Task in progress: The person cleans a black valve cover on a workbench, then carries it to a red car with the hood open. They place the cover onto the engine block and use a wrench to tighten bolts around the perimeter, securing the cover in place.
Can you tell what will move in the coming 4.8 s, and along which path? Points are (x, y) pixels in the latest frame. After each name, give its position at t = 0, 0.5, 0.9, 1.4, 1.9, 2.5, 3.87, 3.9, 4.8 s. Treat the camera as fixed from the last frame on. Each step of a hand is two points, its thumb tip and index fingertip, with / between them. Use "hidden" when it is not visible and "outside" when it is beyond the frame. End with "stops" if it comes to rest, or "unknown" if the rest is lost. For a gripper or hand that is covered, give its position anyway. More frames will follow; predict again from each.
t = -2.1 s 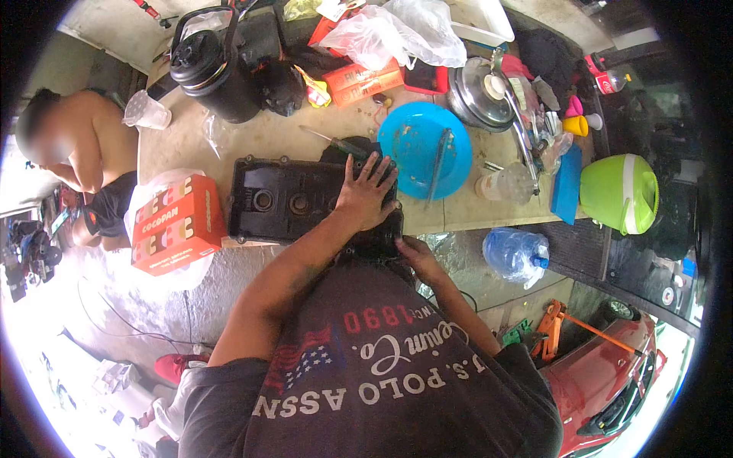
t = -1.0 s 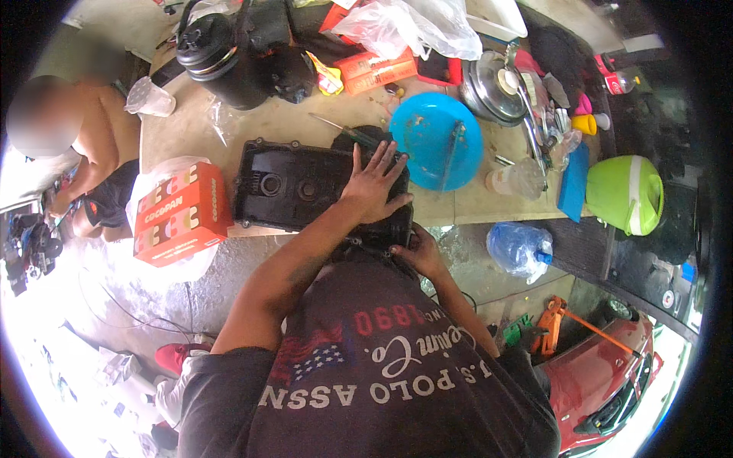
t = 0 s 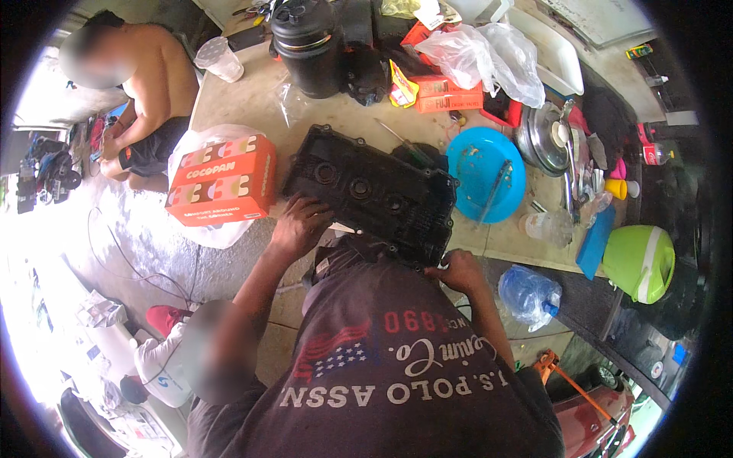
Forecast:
black valve cover: (371, 194) (371, 188) (371, 187) (371, 186) (371, 186) (372, 190) (346, 190) (346, 190) (363, 183)
black rag: (419, 157) (419, 157) (419, 157) (419, 157) (419, 157) (421, 156) (363, 216) (350, 228) (298, 163)
green-handled screwdriver: (410, 145) (410, 145) (410, 145) (410, 145) (410, 145) (408, 141) hidden hidden (354, 142)
left hand: (324, 226)/(331, 214) (328, 224)/(319, 212) (339, 218)/(339, 225) (322, 207)/(329, 217) (319, 206)/(324, 213) (306, 196)/(305, 201) (321, 214)/(347, 209) (322, 215)/(350, 204) (307, 210)/(306, 196)
right hand: (429, 271)/(441, 257) (359, 227)/(361, 222) (356, 224)/(366, 223) (347, 222)/(362, 220) (368, 226)/(370, 222) (441, 149)/(440, 147) (373, 225)/(367, 198) (357, 248)/(346, 214) (301, 185)/(309, 155)

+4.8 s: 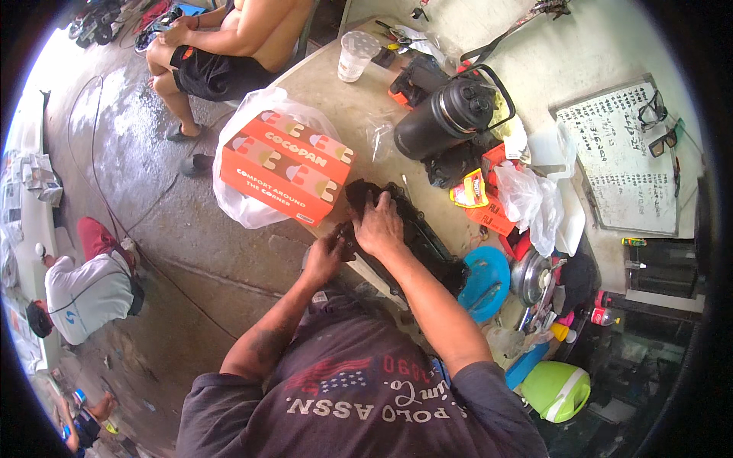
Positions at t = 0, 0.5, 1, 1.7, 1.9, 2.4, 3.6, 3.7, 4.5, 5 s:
black valve cover: (403, 246) (398, 253) (405, 253) (406, 257) (404, 257) (420, 260) (403, 254) (402, 252) (403, 262) (395, 260)
black rag: (364, 197) (346, 246) (383, 270) (415, 317) (431, 337) (402, 308) (439, 215) (420, 201) (433, 318) (449, 368)
left hand: (342, 239)/(343, 225) (327, 232)/(339, 232) (343, 230)/(340, 227) (338, 226)/(337, 219) (338, 222)/(335, 216) (385, 245)/(387, 213) (382, 210)/(386, 181) (382, 209)/(390, 179) (377, 217)/(393, 184) (364, 198)/(362, 171)
right hand: (352, 216)/(371, 194) (351, 262)/(355, 232) (392, 285)/(384, 258) (401, 342)/(397, 318) (419, 360)/(415, 338) (396, 327)/(395, 302) (435, 233)/(443, 215) (412, 209)/(416, 186) (419, 335)/(434, 310) (454, 367)/(459, 357)

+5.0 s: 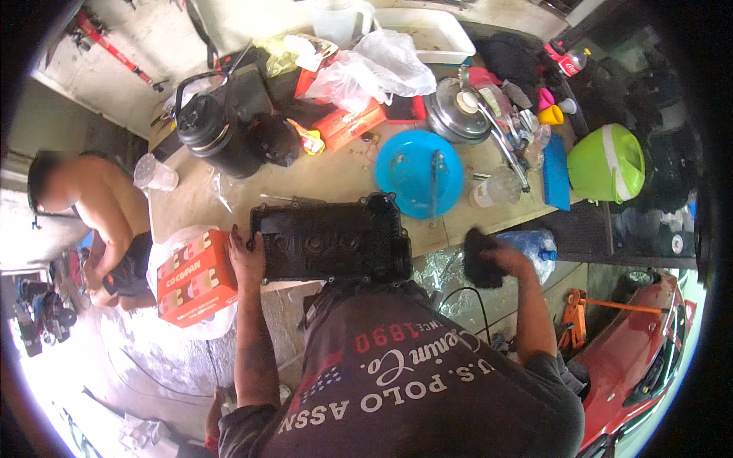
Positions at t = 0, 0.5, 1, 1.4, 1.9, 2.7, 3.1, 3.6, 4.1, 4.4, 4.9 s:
black valve cover: (330, 242) (326, 243) (321, 243) (395, 296) (411, 389) outside outside outside outside outside outside
black rag: (481, 259) (510, 215) (510, 215) (510, 215) (510, 215) hidden hidden hidden hidden hidden hidden
left hand: (258, 236)/(238, 224) (256, 238)/(249, 234) (228, 225)/(221, 227) (376, 204)/(360, 187) (456, 357)/(449, 339) outside outside outside outside outside unknown
right hand: (482, 255)/(481, 241) (462, 243)/(458, 244) (420, 253)/(403, 252) (427, 368)/(406, 348) (383, 434)/(371, 412) outside outside outside unknown

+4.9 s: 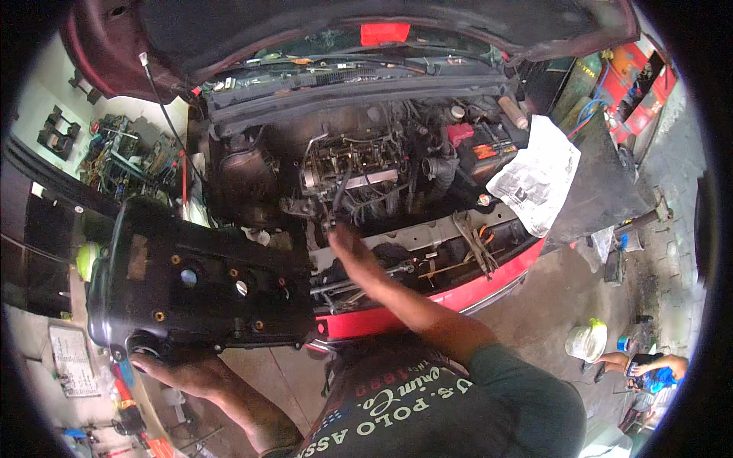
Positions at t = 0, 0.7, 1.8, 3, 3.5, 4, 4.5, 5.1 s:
black valve cover: (206, 284) (315, 197) (332, 267) (360, 295) (346, 308) (341, 329) (348, 327) (364, 317)
left hand: (132, 353)/(132, 317) (231, 247)/(228, 244) (263, 306)/(262, 302) (298, 326)/(299, 330) (275, 339)/(284, 335) (279, 377)/(289, 374) (289, 375)/(296, 374) (310, 368)/(301, 369)
right hand: (324, 230)/(331, 228) (377, 179)/(380, 173) (391, 257)/(398, 229) (405, 290)/(413, 270) (398, 300)/(415, 266) (391, 312)/(402, 277) (397, 310)/(406, 274) (415, 293)/(423, 269)

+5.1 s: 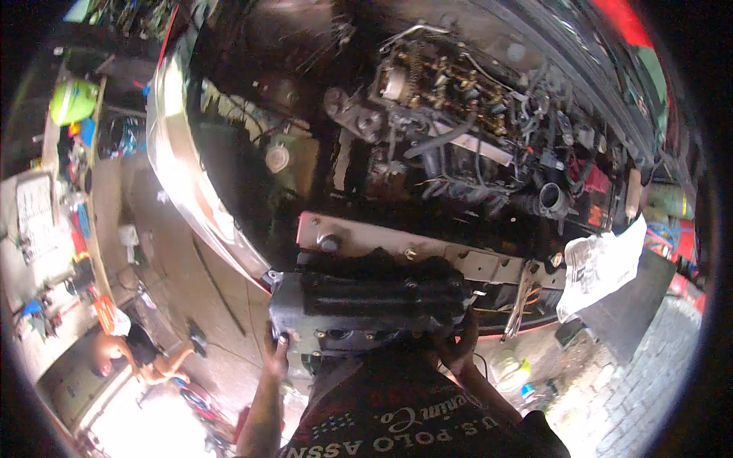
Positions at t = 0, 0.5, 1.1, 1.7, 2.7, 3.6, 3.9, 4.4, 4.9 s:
black valve cover: (369, 311) (376, 313) (369, 330) (365, 306) (471, 92) (464, 86) (468, 73) (459, 89) (463, 90)
left hand: (281, 336)/(269, 316) (292, 335)/(277, 312) (277, 354)/(269, 334) (280, 324)/(275, 305) (418, 57)/(390, 73) (395, 63)/(376, 64) (403, 41)/(381, 52) (401, 64)/(371, 71) (405, 69)/(371, 75)
right hand: (439, 330)/(462, 303) (442, 332)/(465, 310) (439, 339)/(465, 314) (431, 330)/(463, 300) (519, 108)/(529, 114) (514, 101)/(523, 115) (513, 97)/(525, 111) (505, 112)/(515, 119) (505, 117)/(519, 124)

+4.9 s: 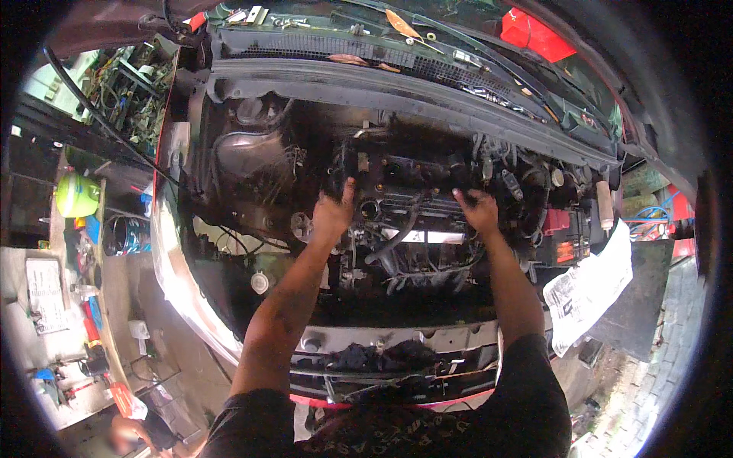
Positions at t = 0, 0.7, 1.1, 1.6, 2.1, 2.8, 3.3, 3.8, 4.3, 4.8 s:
left hand: (352, 182)/(328, 190) (362, 196)/(329, 202) (357, 190)/(326, 196) (381, 180)/(369, 155) (375, 174)/(367, 154) (381, 168)/(373, 146) (387, 169)/(379, 144) (388, 168)/(378, 142) (387, 167)/(377, 142) (383, 162)/(375, 142)
right hand: (454, 195)/(471, 193) (419, 185)/(431, 164) (394, 192)/(413, 159) (392, 195)/(417, 160) (417, 159)/(427, 156) (430, 173)/(434, 156) (429, 171)/(435, 154) (427, 170)/(438, 153) (442, 157)/(447, 151) (484, 98)/(495, 100)

